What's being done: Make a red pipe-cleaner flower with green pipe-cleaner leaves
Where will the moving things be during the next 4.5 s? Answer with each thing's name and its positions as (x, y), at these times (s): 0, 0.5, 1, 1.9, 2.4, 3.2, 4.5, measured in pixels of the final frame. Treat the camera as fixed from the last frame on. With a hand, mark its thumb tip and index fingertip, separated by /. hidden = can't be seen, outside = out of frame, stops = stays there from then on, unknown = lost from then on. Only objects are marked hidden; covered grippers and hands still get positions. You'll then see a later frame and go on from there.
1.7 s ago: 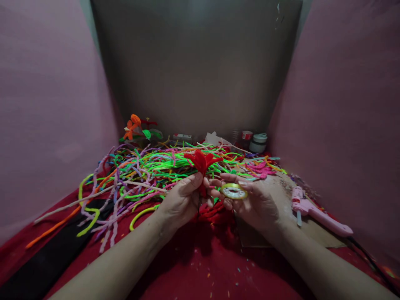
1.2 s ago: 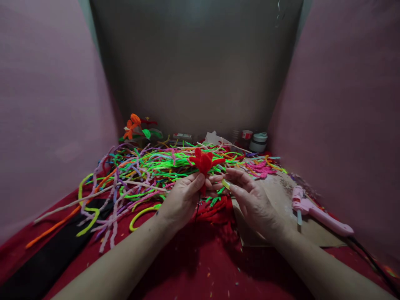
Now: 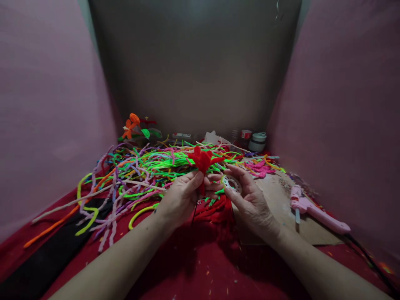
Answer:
roll of yellowish clear tape: (231, 185) (227, 186) (221, 190) (219, 192) (219, 192) (220, 189) (222, 187)
left hand: (206, 173)/(210, 185) (200, 170)/(206, 180) (203, 173)/(208, 184) (203, 177)/(208, 188) (202, 177)/(209, 188) (201, 174)/(206, 184) (198, 171)/(204, 181)
right hand: (227, 188)/(230, 168) (234, 180)/(231, 167) (231, 187)/(228, 176) (226, 200)/(227, 196) (225, 199)/(231, 199) (229, 196)/(233, 191) (231, 196)/(231, 180)

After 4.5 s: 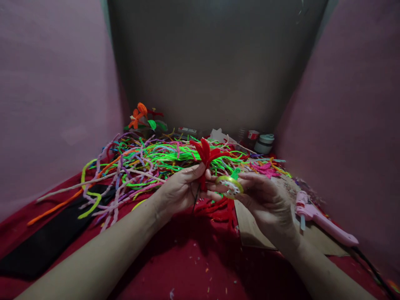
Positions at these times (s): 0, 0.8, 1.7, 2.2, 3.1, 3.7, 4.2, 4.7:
roll of yellowish clear tape: (229, 185) (227, 189) (226, 191) (226, 192) (226, 192) (228, 194) (225, 189) (224, 191)
left hand: (205, 166)/(211, 176) (205, 167)/(211, 179) (208, 170)/(214, 183) (209, 173)/(215, 184) (210, 172)/(215, 182) (210, 173)/(214, 178) stops
right hand: (238, 195)/(240, 178) (234, 202)/(236, 187) (237, 196)/(238, 195) (238, 195)/(238, 196) (238, 193)/(240, 194) (243, 193)/(241, 198) (252, 192)/(251, 196) (238, 192)/(239, 193)

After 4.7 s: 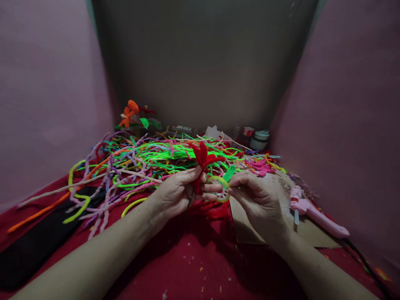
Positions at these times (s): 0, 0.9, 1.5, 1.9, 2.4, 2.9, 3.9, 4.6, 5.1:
red pipe-cleaner flower: (202, 158) (201, 161) (204, 159) (216, 168) (217, 169) (210, 164) (226, 177) (226, 176) (230, 183)
roll of yellowish clear tape: (217, 189) (217, 186) (235, 197) (230, 205) (235, 200) hidden hidden hidden hidden
left hand: (202, 171)/(206, 176) (202, 172)/(205, 180) (203, 170)/(209, 182) (214, 179)/(219, 196) (215, 180)/(218, 194) (210, 175)/(211, 188) (224, 188)/(217, 200) (216, 183)/(215, 201) (220, 190)/(215, 209)
right hand: (231, 189)/(232, 190) (238, 190)/(239, 193) (239, 178)/(240, 182) (232, 182)/(234, 186) (235, 183)/(236, 172) (230, 183)/(224, 182) (221, 185)/(216, 186) (221, 188)/(216, 184) (221, 196)/(220, 192)

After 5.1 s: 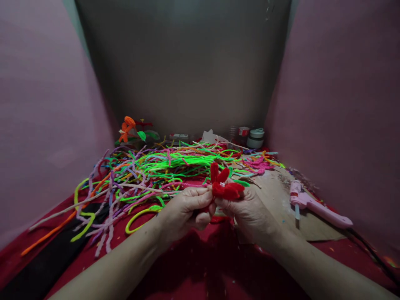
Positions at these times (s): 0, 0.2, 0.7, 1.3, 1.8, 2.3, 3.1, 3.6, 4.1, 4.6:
red pipe-cleaner flower: (223, 186) (225, 186) (223, 178) (217, 176) (220, 177) (221, 188) (225, 182) (223, 179) (217, 171) (214, 174)
left hand: (214, 194)/(211, 212) (216, 192)/(213, 211) (217, 201)/(217, 187) (205, 195)/(209, 198) (212, 194)/(214, 197) (215, 197)/(211, 211) (212, 192)/(208, 208) (214, 192)/(209, 203) (211, 185)/(206, 201) (208, 191)/(211, 208)
right hand: (216, 199)/(214, 196) (217, 197)/(216, 192) (218, 190)/(216, 178) (213, 187)/(208, 177) (218, 185)/(213, 183) (220, 198)/(222, 204) (218, 194)/(219, 191) (218, 187)/(215, 183) (218, 181)/(213, 178) (213, 189)/(210, 191)

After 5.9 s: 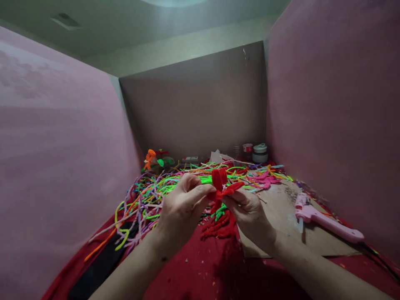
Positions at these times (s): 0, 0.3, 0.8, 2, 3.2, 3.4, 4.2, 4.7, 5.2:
red pipe-cleaner flower: (223, 187) (220, 190) (224, 187) (227, 192) (225, 192) (231, 183) (221, 181) (221, 180) (217, 189)
left hand: (209, 194)/(214, 186) (207, 195)/(213, 187) (227, 210)/(235, 205) (219, 200)/(216, 179) (225, 221)/(244, 208) (208, 201)/(212, 191) (211, 197)/(216, 193) (218, 190)/(219, 196) (215, 195)/(216, 206)
right hand: (221, 199)/(216, 198) (222, 202)/(216, 204) (229, 200)/(230, 212) (234, 201)/(234, 213) (231, 204)/(224, 209) (229, 190)/(226, 194) (218, 185)/(218, 196) (221, 185)/(217, 187) (218, 192)/(217, 193)

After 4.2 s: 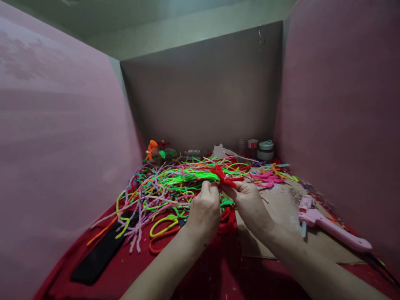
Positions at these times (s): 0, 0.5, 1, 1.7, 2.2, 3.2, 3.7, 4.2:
red pipe-cleaner flower: (224, 179) (224, 178) (219, 187) (220, 183) (220, 183) (223, 189) (209, 221) (208, 226)
left hand: (212, 194)/(218, 191) (220, 188)/(221, 194) (217, 193)/(217, 205) (219, 192)/(216, 202) (217, 192)/(217, 202) (220, 200)/(223, 217) (201, 194)/(211, 195) (206, 190)/(202, 209)
right hand: (221, 183)/(220, 195) (224, 183)/(219, 185) (220, 191)/(219, 191) (221, 191)/(215, 187) (220, 193)/(218, 186) (225, 198)/(221, 209) (212, 231)/(210, 238) (213, 232)/(212, 244)

